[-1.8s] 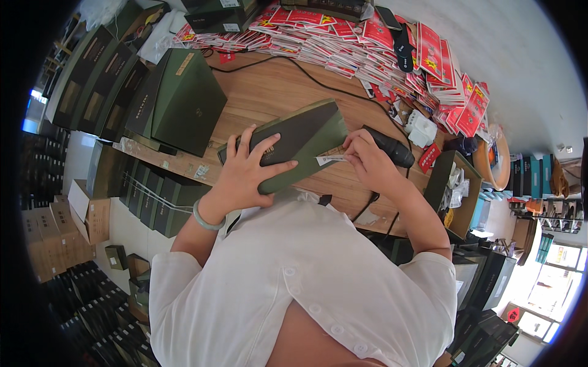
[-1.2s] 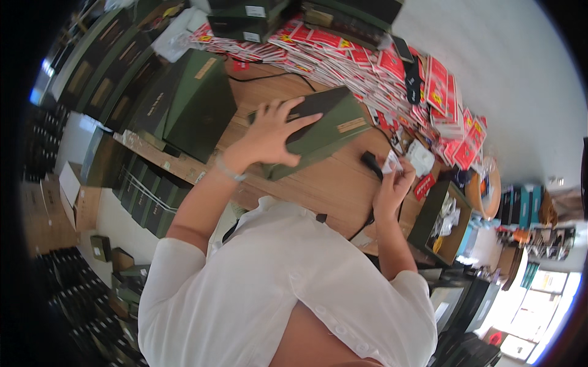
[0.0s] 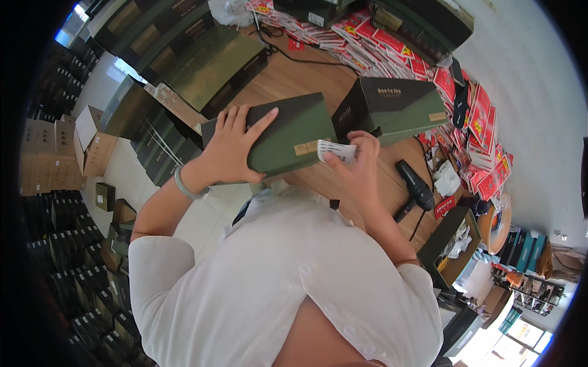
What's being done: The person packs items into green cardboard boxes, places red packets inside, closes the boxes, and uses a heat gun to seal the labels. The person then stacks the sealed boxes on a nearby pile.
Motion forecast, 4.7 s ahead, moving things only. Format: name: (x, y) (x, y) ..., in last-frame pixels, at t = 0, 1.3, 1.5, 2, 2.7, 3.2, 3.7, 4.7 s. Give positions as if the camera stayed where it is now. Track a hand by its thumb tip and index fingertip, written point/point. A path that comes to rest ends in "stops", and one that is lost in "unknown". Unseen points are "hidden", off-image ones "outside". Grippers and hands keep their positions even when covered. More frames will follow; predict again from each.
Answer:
green and black shoebox: (271, 138) (278, 150) (278, 152) (277, 151) (279, 151) (280, 153) (273, 154) (275, 132)
white barcode label: (336, 151) (320, 164) (321, 165) (319, 164) (320, 162) (319, 162) (318, 162) (311, 178)
left hand: (258, 172)/(278, 112) (291, 194)/(324, 170) (294, 192)/(318, 154) (296, 195)/(321, 178) (290, 172)/(278, 168) (274, 158)/(270, 150) (203, 157)/(208, 149) (210, 148)/(228, 144)
right hand: (326, 155)/(351, 145) (333, 153)/(339, 153) (334, 151)/(339, 153) (329, 159)/(343, 157) (313, 186)/(336, 148) (280, 141)/(308, 99) (339, 131)/(334, 121) (351, 129)/(314, 130)

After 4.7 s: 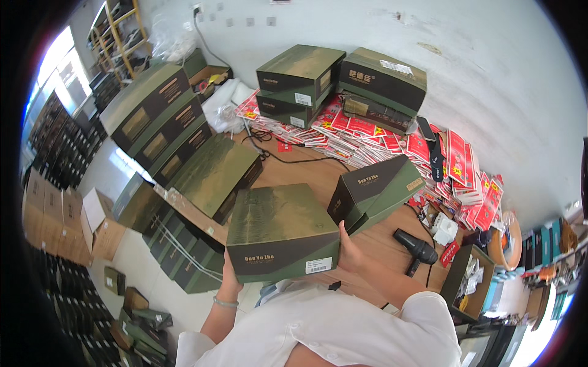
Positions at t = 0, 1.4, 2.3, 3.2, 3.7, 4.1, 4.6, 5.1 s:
green shoebox with shipping label: (375, 193) (375, 193) (367, 247) (224, 267) (144, 345) hidden outside outside
green and black shoebox: (281, 231) (395, 63) (390, 71) stops
white barcode label: (319, 265) (414, 93) stops
left hand: (227, 249)/(241, 244) (273, 229)/(282, 226) (335, 224)/(349, 246) (185, 314)/(209, 304) outside outside/(115, 362) (216, 322)/(222, 318) (214, 331)/(215, 328)
right hand: (342, 220)/(313, 226) (444, 68)/(432, 75) (412, 238)/(412, 235) (319, 240)/(320, 230) (220, 269)/(223, 256) (218, 272)/(221, 260) (242, 289)/(246, 275) (281, 284)/(283, 273)

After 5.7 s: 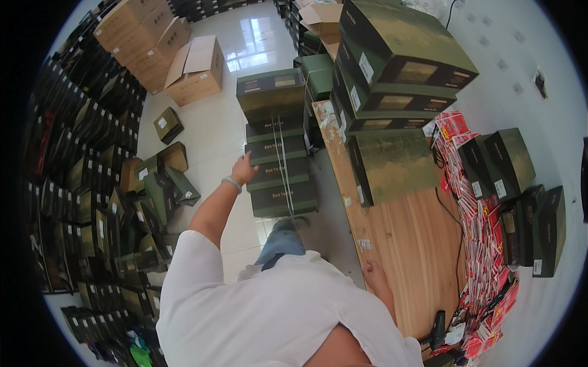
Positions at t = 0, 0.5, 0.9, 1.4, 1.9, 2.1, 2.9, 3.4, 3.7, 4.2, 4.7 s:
green and black shoebox: (271, 95) (271, 93) (271, 96) (268, 107) (277, 178) (302, 228) (373, 278) (388, 269) (399, 271) (407, 257) (406, 245)
left hand: (258, 168)/(249, 151) (284, 96)/(270, 73) (278, 106)/(277, 80) (270, 119)/(276, 92) (265, 197)/(287, 165) (288, 248)/(321, 222) (371, 234)/(367, 229) (376, 230)/(371, 233) (392, 218)/(391, 231) (369, 228)/(371, 222) (365, 216)/(369, 207)
right hand: (362, 269)/(368, 262) (356, 281)/(361, 285) (355, 286)/(359, 291) (364, 281)/(369, 281) (321, 234)/(353, 184) (326, 286)/(371, 234) (415, 315)/(412, 309) (383, 321)/(379, 311) (404, 321)/(399, 310) (457, 304)/(459, 299) (445, 251)/(441, 250)

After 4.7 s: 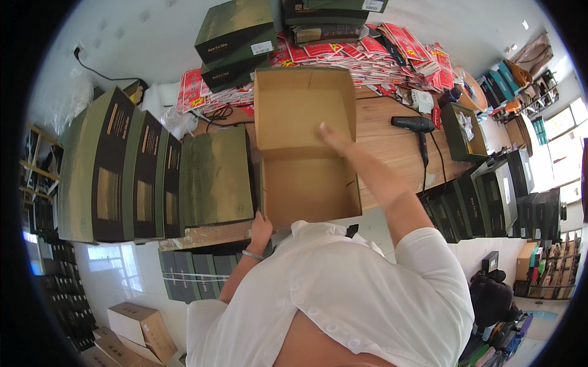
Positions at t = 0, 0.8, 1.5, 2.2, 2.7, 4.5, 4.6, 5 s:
green and black shoebox: (308, 161) (274, 162) (287, 159) (299, 158) stops
green shoebox with shipping label: (497, 197) (497, 197) (493, 194) (424, 167) (380, 160) (382, 152) (382, 151) (386, 150)
left hand: (267, 216)/(259, 209) (236, 221)/(222, 223) (307, 196)/(283, 190) (376, 166)/(376, 174) (362, 168)/(348, 151) (400, 175)/(401, 185) (402, 175)/(402, 185) (349, 161)/(343, 167)
right hand: (318, 126)/(318, 126) (422, 177)/(417, 179) (503, 227)/(493, 222) (453, 192)/(450, 182) (412, 169)/(416, 173) (419, 148)/(419, 143) (419, 145)/(419, 140) (422, 162)/(412, 169)

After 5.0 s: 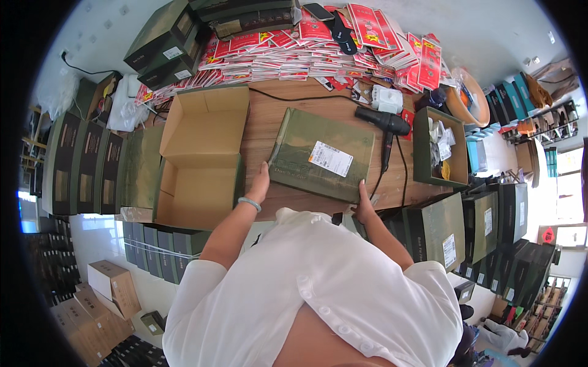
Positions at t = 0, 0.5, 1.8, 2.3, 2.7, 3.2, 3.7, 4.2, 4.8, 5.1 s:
green shoebox with shipping label: (322, 156) (336, 156) (326, 119) stops
white tissue paper: hidden hidden (361, 144) (335, 103) (270, 165) (239, 182) (159, 117) (153, 149) (180, 137) (208, 136)
left hand: (265, 164)/(267, 168) (251, 145)/(272, 145) (277, 188)/(276, 177) (326, 154)/(289, 119) (204, 197)/(209, 195) (169, 203)/(174, 202) (135, 214)/(137, 215) (114, 210)/(120, 207) (188, 209)/(190, 213) (204, 208)/(199, 211)
right hand: (361, 179)/(356, 184) (417, 159)/(392, 163) (371, 116)/(374, 115) (349, 38)/(336, 30) (333, 161)/(343, 158) (307, 149)/(301, 151) (205, 75)/(209, 80) (174, 68)/(179, 75) (211, 89)/(218, 89) (231, 103)/(242, 93)

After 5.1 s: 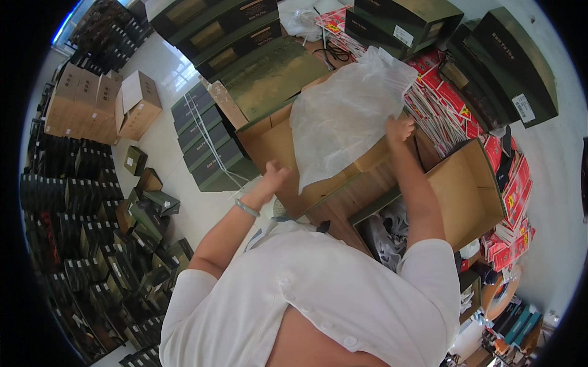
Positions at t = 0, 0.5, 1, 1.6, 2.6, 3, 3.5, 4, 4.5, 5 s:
white tissue paper: (347, 115) (352, 117) (343, 127) (342, 130) (338, 142) (340, 142) (339, 146) stops
left hand: (289, 168)/(280, 161) (298, 129)/(291, 112) (297, 132)/(298, 114) (286, 138)/(291, 143) (285, 167)/(304, 143) (272, 171)/(303, 150) (309, 148)/(316, 130) (277, 169)/(305, 146) (285, 176)/(294, 159) (282, 198)/(282, 190)
right hand: (390, 117)/(405, 121) (322, 171)/(349, 174) (327, 179)/(322, 173) (331, 183)/(328, 179) (315, 196)/(331, 180) (305, 205)/(326, 176) (325, 177)/(350, 170) (330, 175)/(352, 174) (380, 247)/(405, 245) (379, 247)/(400, 239)

